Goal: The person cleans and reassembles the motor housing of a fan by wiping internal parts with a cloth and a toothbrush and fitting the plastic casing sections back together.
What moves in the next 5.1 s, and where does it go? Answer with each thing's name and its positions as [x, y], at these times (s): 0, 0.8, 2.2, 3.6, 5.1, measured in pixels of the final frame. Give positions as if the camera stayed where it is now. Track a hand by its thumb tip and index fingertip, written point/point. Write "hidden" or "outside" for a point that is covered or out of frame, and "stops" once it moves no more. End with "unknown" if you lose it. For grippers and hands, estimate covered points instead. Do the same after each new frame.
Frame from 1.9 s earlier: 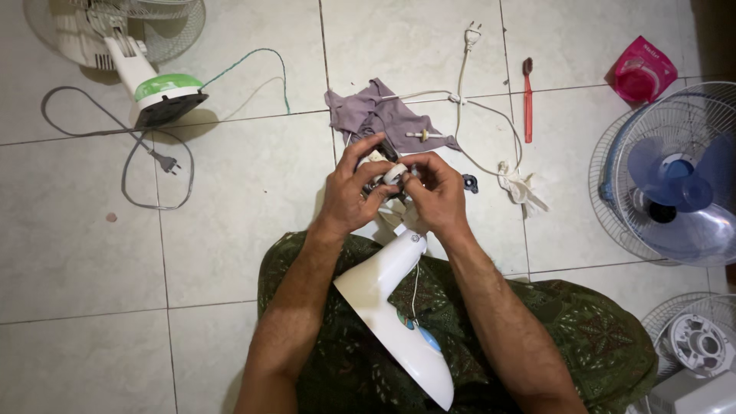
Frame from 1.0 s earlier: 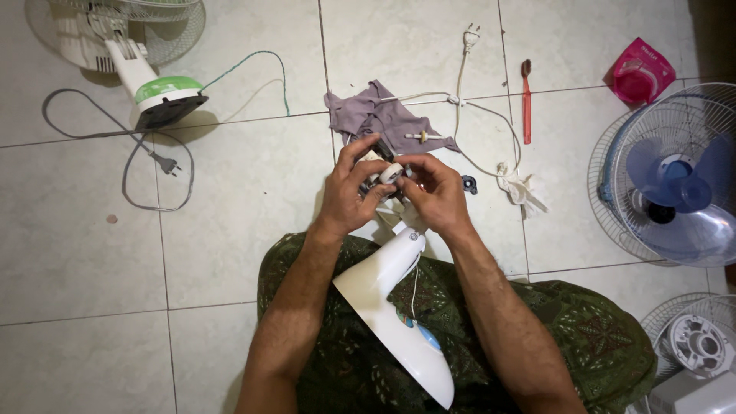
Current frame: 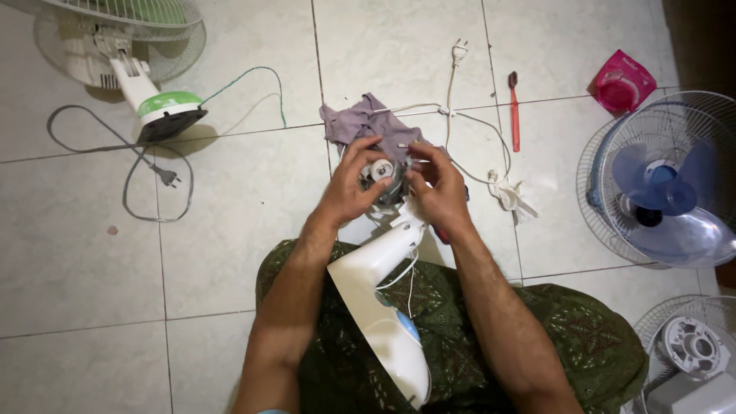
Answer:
white fan stand with motor: [370, 270] [361, 255] [369, 259] stops
red toothbrush: [514, 113] [514, 113] [464, 126] [427, 163] [422, 161]
right hand: [409, 175]/[412, 146] [452, 154]/[454, 140] [463, 153]/[465, 141] [439, 181]/[432, 165] [439, 179]/[428, 162]

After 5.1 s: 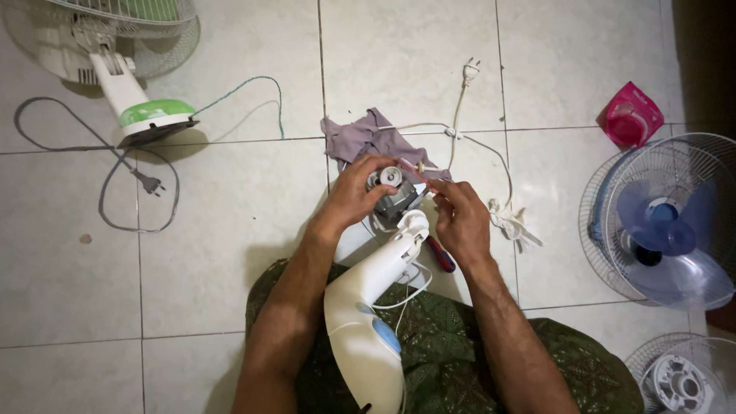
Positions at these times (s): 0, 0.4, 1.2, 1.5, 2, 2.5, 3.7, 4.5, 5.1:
red toothbrush: [427, 184] [422, 194] [429, 185] [424, 186] [426, 186] [422, 195] [441, 178] [451, 163] [432, 196]
left hand: [395, 191]/[393, 162] [395, 190]/[394, 162] [396, 191]/[393, 161] [395, 190]/[394, 162] [395, 192]/[394, 163] [397, 190]/[393, 162] [394, 191]/[392, 163] [416, 203]/[414, 185] [412, 199]/[407, 190]
right hand: [441, 200]/[431, 182] [438, 206]/[427, 194] [442, 198]/[433, 182] [439, 202]/[428, 188] [444, 203]/[435, 189] [437, 205]/[427, 191] [449, 195]/[445, 177] [430, 180]/[426, 181] [430, 205]/[424, 193]

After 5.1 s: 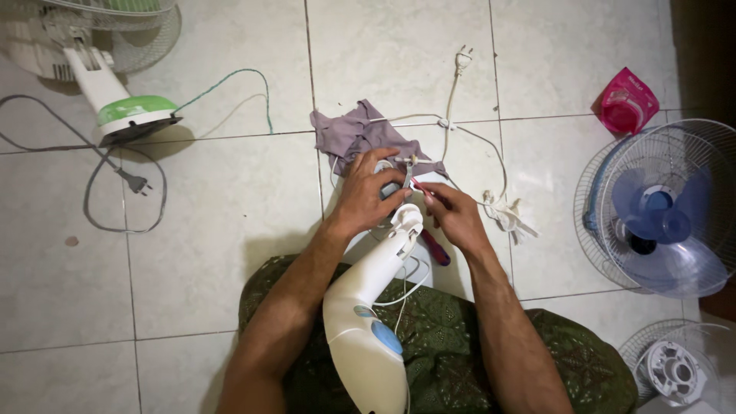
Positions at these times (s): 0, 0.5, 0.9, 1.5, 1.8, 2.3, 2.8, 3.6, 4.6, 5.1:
white fan stand with motor: [362, 281] [363, 281] [363, 279] [364, 281] [364, 281] [363, 279] [365, 278] [377, 287] [369, 279] [371, 277]
red toothbrush: [427, 192] [439, 183] [430, 189] [433, 185] [435, 188] [435, 190] [527, 179] [519, 177] stops
white cloth rag: [507, 215] [507, 215] [507, 215] [507, 215] [507, 215] [507, 215] [507, 215] [522, 245] [429, 182] [431, 182]
left hand: [407, 194]/[401, 184] [407, 195]/[400, 186] [406, 195]/[399, 185] [407, 195]/[400, 185] [405, 196]/[398, 186] [405, 195]/[399, 184] [404, 201]/[395, 182] [468, 230]/[483, 203] [410, 193]/[409, 182] [411, 193]/[410, 187]
right hand: [426, 199]/[420, 187] [436, 194]/[430, 181] [438, 202]/[431, 183] [439, 199]/[433, 180] [439, 200]/[429, 178] [439, 201]/[429, 182] [521, 197]/[518, 183] [499, 229]/[503, 218] [421, 173]/[415, 173] [428, 175]/[421, 177]

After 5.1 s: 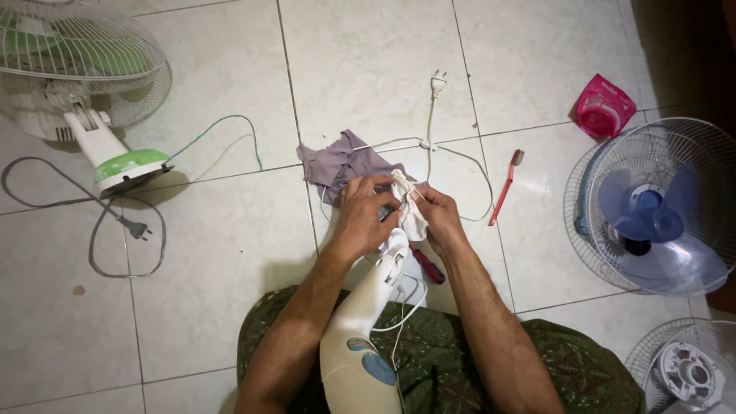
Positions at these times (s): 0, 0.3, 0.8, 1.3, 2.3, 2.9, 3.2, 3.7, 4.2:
white cloth rag: [409, 206] [410, 205] [409, 207] [412, 206] [417, 189] [413, 189] [418, 183] [428, 188] [418, 250]
left hand: [397, 215]/[395, 209] [397, 214]/[396, 208] [397, 215]/[397, 208] [397, 215]/[396, 208] [396, 214]/[396, 208] [398, 216]/[398, 208] [398, 217]/[397, 209] [394, 210]/[392, 200] [403, 230]/[398, 212]
right hand: [415, 194]/[408, 196] [413, 193]/[402, 192] [413, 199]/[407, 198] [416, 202]/[407, 184] [422, 197]/[419, 178] [411, 192]/[409, 190] [418, 193]/[417, 183] [426, 193]/[426, 194] [444, 213]/[441, 205]

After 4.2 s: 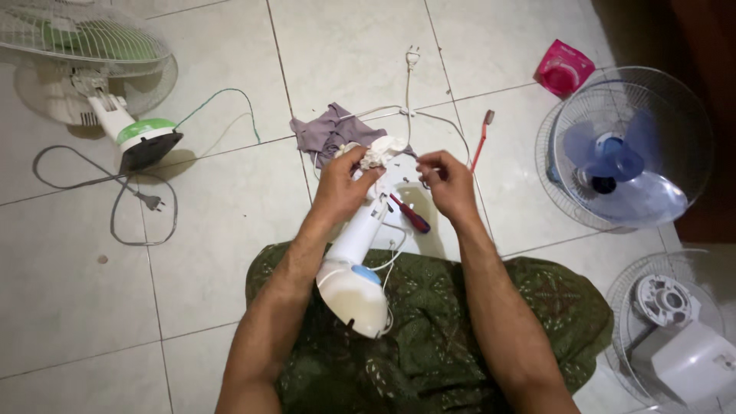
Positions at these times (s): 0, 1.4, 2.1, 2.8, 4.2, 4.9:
white cloth rag: [381, 153] [337, 189] [357, 151] [377, 158] stops
red and blue screwdriver: [411, 214] [405, 205] [431, 184] [393, 152] [398, 153] [408, 173]
left hand: [382, 174]/[377, 161] [343, 202]/[341, 182] [352, 162]/[346, 146] [375, 155]/[375, 142] [369, 142]/[370, 130] [374, 153]/[373, 148]
right hand: [421, 168]/[419, 161] [405, 205]/[406, 198] [431, 177]/[423, 157] [396, 166]/[385, 140] [391, 170]/[387, 142] [403, 164]/[391, 143]

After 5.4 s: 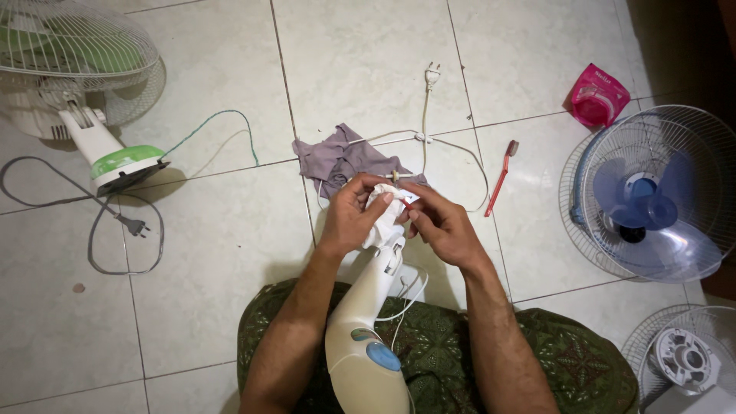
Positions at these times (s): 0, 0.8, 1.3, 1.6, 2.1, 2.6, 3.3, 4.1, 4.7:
white cloth rag: [386, 209] [380, 213] [390, 212] [389, 214] [381, 213] [380, 216] [404, 207] stops
left hand: [389, 197]/[388, 185] [382, 188]/[373, 187] [384, 194]/[380, 187] [385, 192]/[377, 185] [380, 190]/[375, 185] [382, 187]/[377, 186] [396, 192]/[395, 183] [396, 206]/[394, 197] [389, 204]/[389, 197]
right hand: [413, 216]/[404, 185] [400, 214]/[393, 188] [406, 206]/[398, 181] [404, 206]/[397, 184] [399, 216]/[394, 184] [396, 212]/[389, 185] [420, 206]/[415, 175] [424, 208]/[409, 191] [412, 193]/[404, 184]

